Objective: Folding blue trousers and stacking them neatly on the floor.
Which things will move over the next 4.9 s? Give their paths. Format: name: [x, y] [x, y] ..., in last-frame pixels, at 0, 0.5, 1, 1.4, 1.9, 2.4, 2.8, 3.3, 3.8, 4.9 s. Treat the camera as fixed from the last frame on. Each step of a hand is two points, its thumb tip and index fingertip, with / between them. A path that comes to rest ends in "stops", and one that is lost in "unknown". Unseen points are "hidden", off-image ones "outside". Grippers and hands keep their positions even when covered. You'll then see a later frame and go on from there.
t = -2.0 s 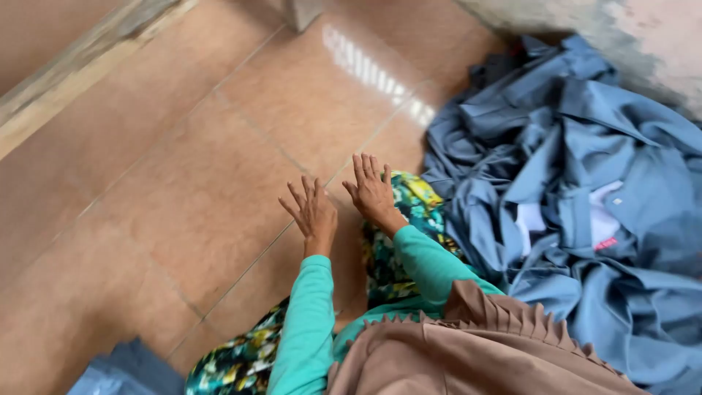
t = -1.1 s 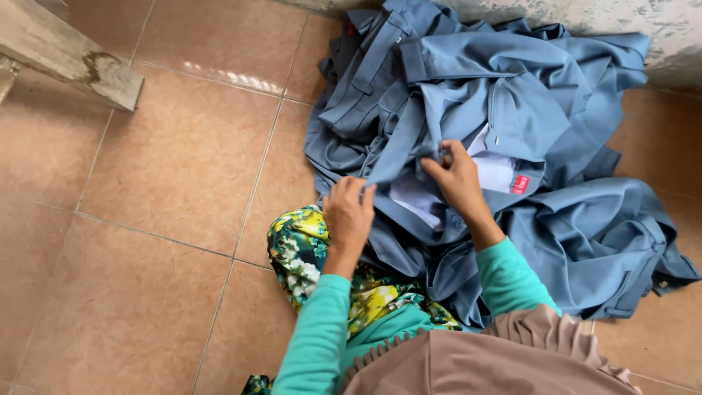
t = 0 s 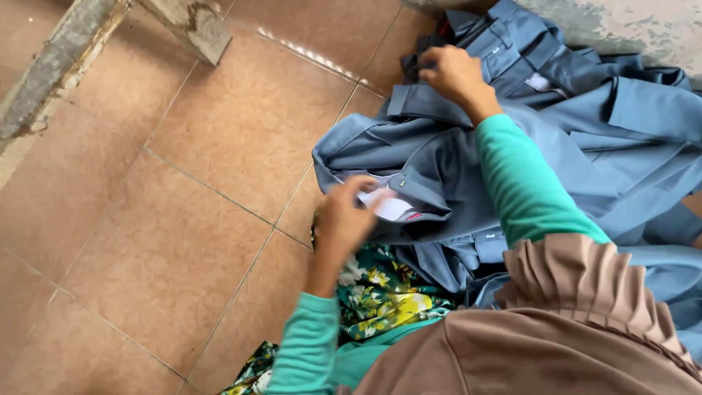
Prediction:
blue trousers: [472, 176] [436, 162] [390, 211] [422, 213] [362, 194] [255, 229] [279, 244] [270, 245] [219, 286] [143, 304]
left hand: [390, 195]/[377, 186] [312, 214]/[311, 201] [274, 238]/[260, 225] [293, 229]/[285, 215] [189, 251]/[177, 235] [73, 366]/[77, 369] [236, 333]/[259, 338] [192, 303]/[215, 304] [153, 353]/[170, 352] [58, 359]/[87, 362]
right hand: [422, 74]/[420, 63] [393, 64]/[393, 53] [298, 257]/[301, 225] [330, 233]/[330, 226] [358, 172]/[377, 167] [259, 235]/[260, 234] [268, 278]/[276, 274] [280, 271]/[276, 272] [257, 238]/[254, 240] [272, 227]/[240, 223]

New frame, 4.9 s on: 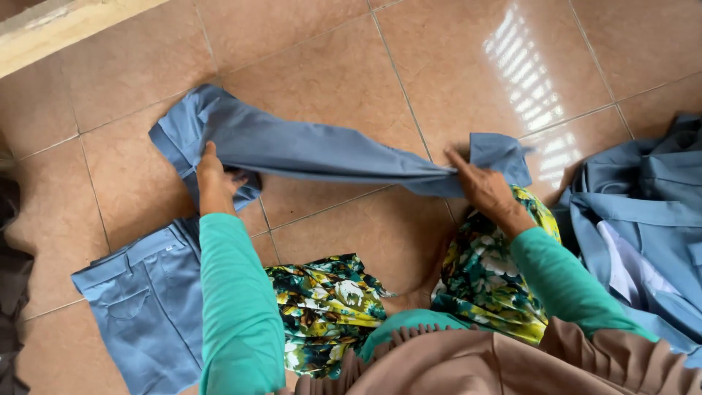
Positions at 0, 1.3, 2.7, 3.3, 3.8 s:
blue trousers: [329, 154] [312, 173] [323, 179] [325, 169] [325, 168]
left hand: [211, 140]/[217, 159] [172, 224]/[176, 236] [323, 139]/[321, 130] [321, 123]/[317, 121] [325, 119]/[322, 115]
right hand: [463, 173]/[448, 149] [473, 184]/[466, 187] [468, 169]/[482, 162] [472, 164]/[488, 159] [460, 168]/[487, 164]

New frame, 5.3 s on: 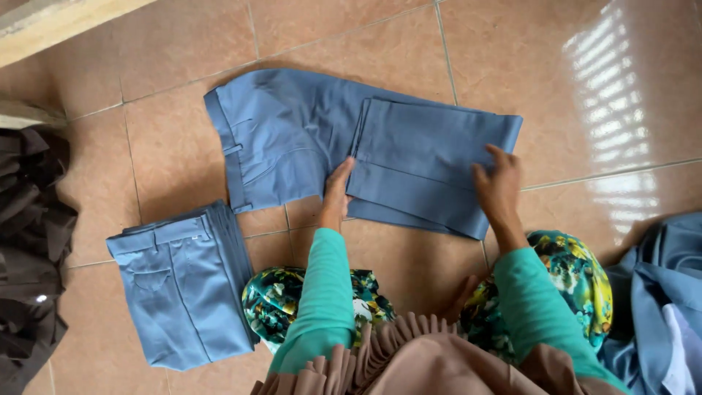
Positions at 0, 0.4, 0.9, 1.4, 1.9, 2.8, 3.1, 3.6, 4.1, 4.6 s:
blue trousers: [362, 151] [357, 155] [383, 169] [383, 192] [407, 189] [395, 211] [328, 247] [384, 197] [378, 204] [297, 274]
left hand: [350, 157]/[348, 158] [337, 180]/[324, 159] [380, 221]/[387, 197] [438, 264]/[426, 266] [365, 228]/[362, 221] [357, 245]/[344, 245] [305, 268]/[294, 274] [390, 239]/[394, 259] [370, 248]/[361, 242] [256, 293]/[247, 277]
right hand: [475, 166]/[488, 145] [478, 188]/[491, 188] [513, 184]/[523, 180] [366, 194]/[367, 183] [446, 231]/[437, 204] [414, 281]/[416, 234] [421, 284]/[389, 244] [419, 257]/[424, 246] [422, 250]/[421, 240] [380, 173]/[382, 168]

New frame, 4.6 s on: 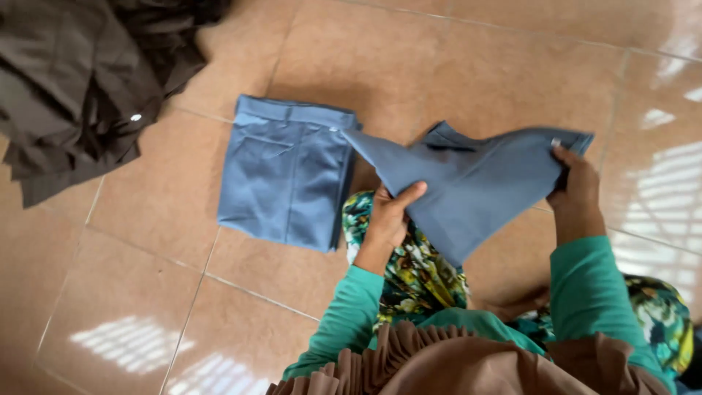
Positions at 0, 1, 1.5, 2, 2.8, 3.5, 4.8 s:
blue trousers: [472, 187] [276, 167] [263, 169] [249, 171] [268, 171] stops
left hand: [423, 186]/[412, 172] [283, 223]/[266, 244] [256, 230]/[242, 241] [251, 234]/[214, 246] [392, 157]/[378, 136] [518, 176]/[517, 151] outside
right hand: [553, 148]/[553, 146] [343, 137]/[362, 99] [327, 149]/[336, 137] [317, 150]/[336, 122] [415, 158]/[432, 130] [557, 196]/[594, 184] outside

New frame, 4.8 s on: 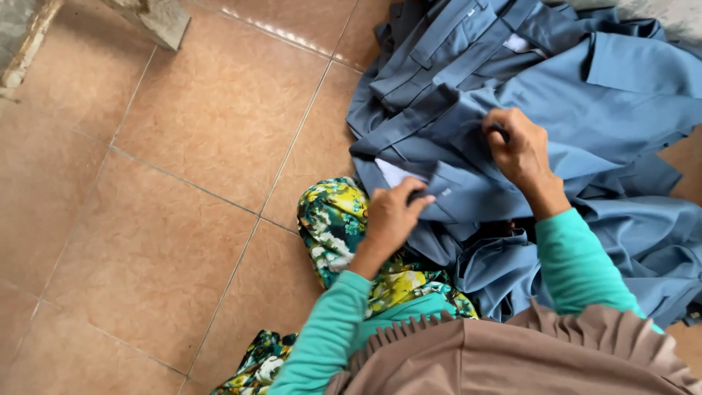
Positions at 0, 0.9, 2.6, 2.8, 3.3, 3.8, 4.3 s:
blue trousers: [526, 148] [487, 139] [207, 260] [203, 273] [200, 293] [177, 321] [172, 310]
left hand: [431, 200]/[424, 190] [333, 149]/[333, 142] [176, 389]/[202, 375] [166, 338]/[205, 330] outside [180, 375]/[179, 381] [234, 311]/[199, 315]
right hand: [490, 133]/[484, 125] [435, 182]/[446, 171] [211, 319]/[216, 320] [212, 330]/[212, 331] [245, 298]/[223, 304] [216, 269]/[199, 248] [223, 213]/[203, 173]

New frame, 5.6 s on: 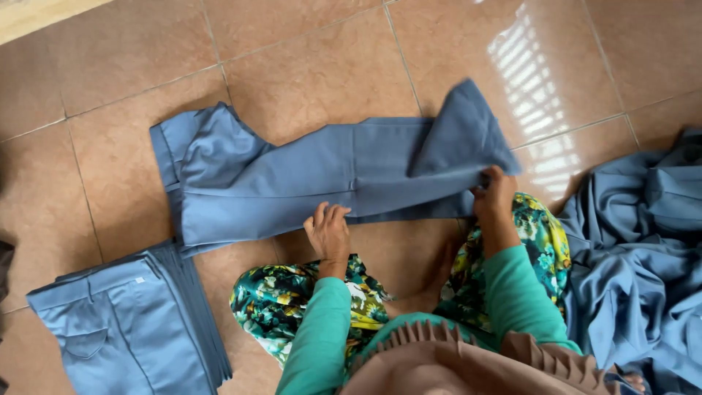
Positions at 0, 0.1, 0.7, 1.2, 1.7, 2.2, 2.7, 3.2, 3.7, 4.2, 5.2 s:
blue trousers: [329, 176] [329, 177] [333, 171] [325, 174] [323, 176] [394, 177] [366, 172] [324, 172] [341, 166] [364, 163] [348, 174]
left hand: [341, 216]/[344, 212] [339, 227]/[342, 213] [277, 174]/[282, 159] [313, 220]/[317, 213] [325, 219]/[324, 216] [396, 234]/[400, 231] [430, 209]/[431, 192] [325, 203]/[308, 187] [337, 204]/[336, 184] [367, 214]/[368, 183] [296, 221]/[279, 216]
right hand: [481, 166]/[498, 163] [491, 165]/[503, 165] [507, 106]/[513, 81] [488, 169]/[487, 159] [472, 159]/[482, 154] [605, 145]/[606, 136] [475, 96]/[478, 86] [439, 173]/[462, 155] [479, 163]/[485, 156] [490, 150]/[488, 135] [395, 225]/[397, 194]

